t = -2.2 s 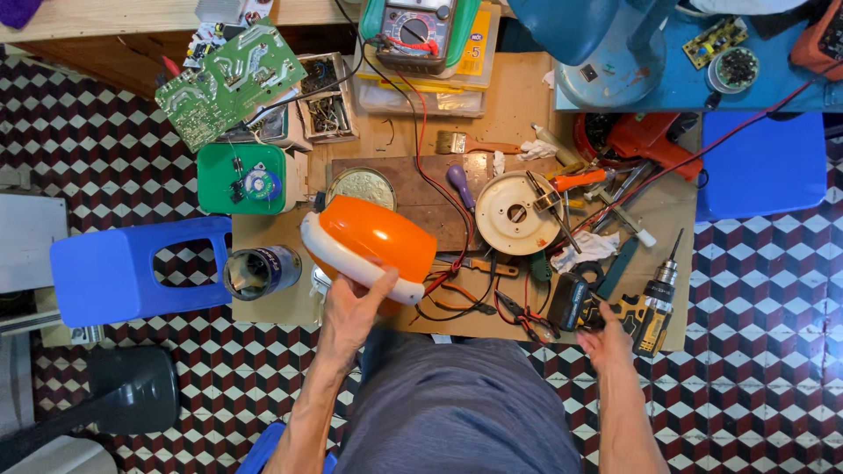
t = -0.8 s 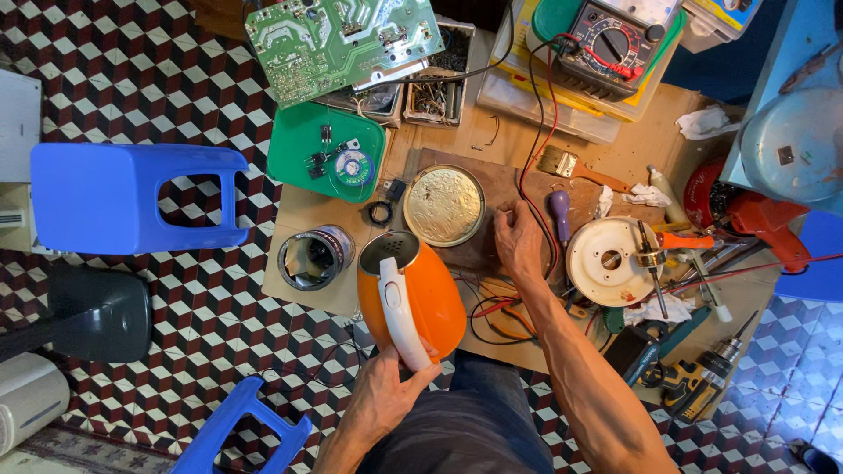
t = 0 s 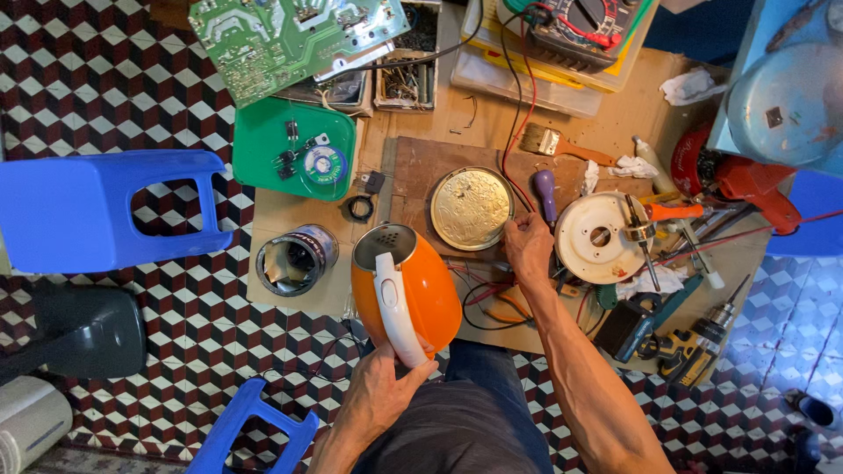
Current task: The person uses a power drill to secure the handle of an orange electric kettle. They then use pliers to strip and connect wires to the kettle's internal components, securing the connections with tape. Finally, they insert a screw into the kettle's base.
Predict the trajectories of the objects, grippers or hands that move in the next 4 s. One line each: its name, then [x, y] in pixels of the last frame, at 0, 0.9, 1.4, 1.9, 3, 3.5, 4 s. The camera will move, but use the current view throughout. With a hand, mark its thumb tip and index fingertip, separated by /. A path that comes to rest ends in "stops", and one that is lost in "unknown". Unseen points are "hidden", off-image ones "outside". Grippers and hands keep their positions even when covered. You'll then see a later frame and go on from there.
orange electric kettle with white handle: [404, 291] [418, 288] [420, 289] [419, 287] [419, 223] [423, 193] [424, 185]
round gold tin lid: [472, 208] [494, 215] stops
left hand: [432, 366]/[418, 349] [442, 364]/[428, 346] [443, 366]/[429, 350] [442, 370]/[427, 351] [433, 307]/[422, 287] [434, 279]/[427, 259] [434, 267]/[428, 255]
right hand: [510, 222]/[513, 228] [486, 205]/[491, 195] [477, 205]/[483, 193] [490, 205]/[487, 207] [513, 227]/[501, 219] [495, 234]/[488, 238] [550, 232]/[551, 225]

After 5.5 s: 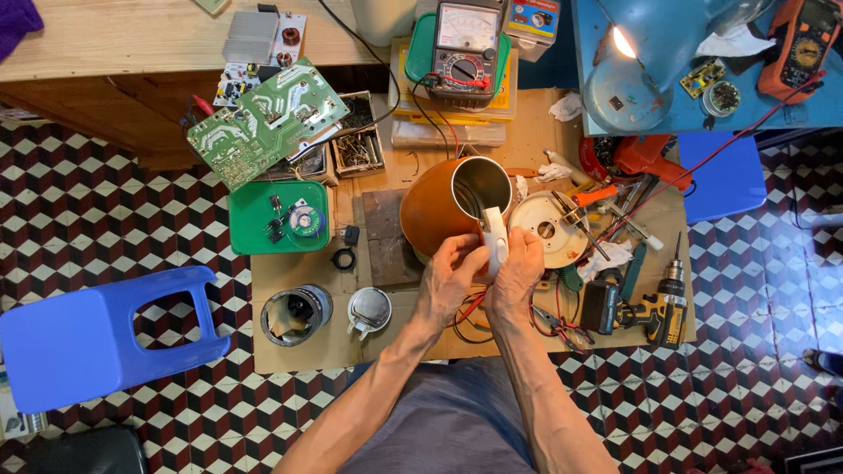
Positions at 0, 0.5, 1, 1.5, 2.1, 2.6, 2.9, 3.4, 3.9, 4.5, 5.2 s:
orange electric kettle with white handle: [454, 211] [470, 220] [474, 219] [482, 216] [483, 213] [474, 213] [473, 213] stops
left hand: [483, 252]/[476, 235] [508, 245]/[487, 249] [495, 252]/[475, 253] [491, 241]/[472, 244] [500, 238]/[474, 237] stops
right hand: [521, 228]/[513, 229] [518, 245]/[514, 251] [547, 255]/[542, 257] [536, 244]/[531, 237] [509, 227]/[508, 223] [489, 224]/[488, 220] [487, 220]/[488, 220] [488, 217]/[488, 220] [487, 219]/[495, 223] [481, 218]/[486, 218] [490, 214]/[491, 216]

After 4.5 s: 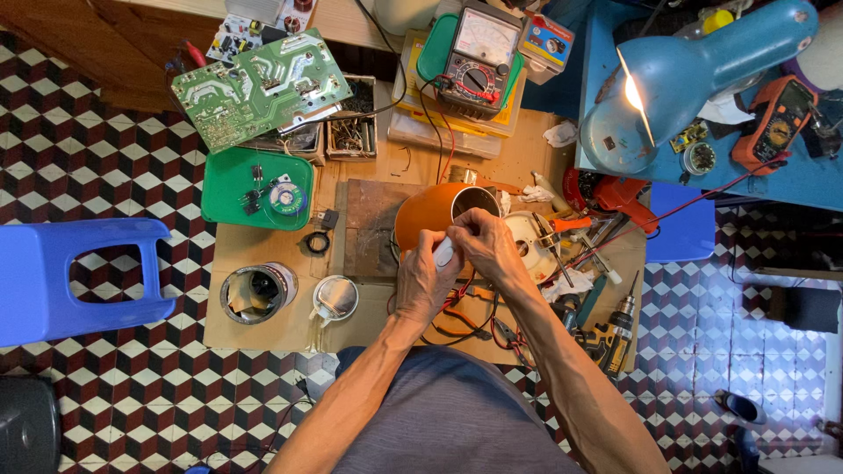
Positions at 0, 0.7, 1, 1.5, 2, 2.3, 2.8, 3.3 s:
orange electric kettle with white handle: [443, 220] [439, 220] [442, 220] [445, 220] [451, 224] [457, 226] [482, 239] [477, 234]
yellow and black cordless drill: [607, 341] [607, 341] [607, 341] [607, 341] [607, 341] [607, 341] [603, 342] [727, 393]
right hand: [452, 228]/[456, 229] [461, 225]/[460, 228] [458, 228]/[458, 230] [455, 233]/[460, 231] [501, 223]/[491, 227] [617, 313]/[597, 312] [572, 326]/[559, 333] [660, 380]/[658, 377]

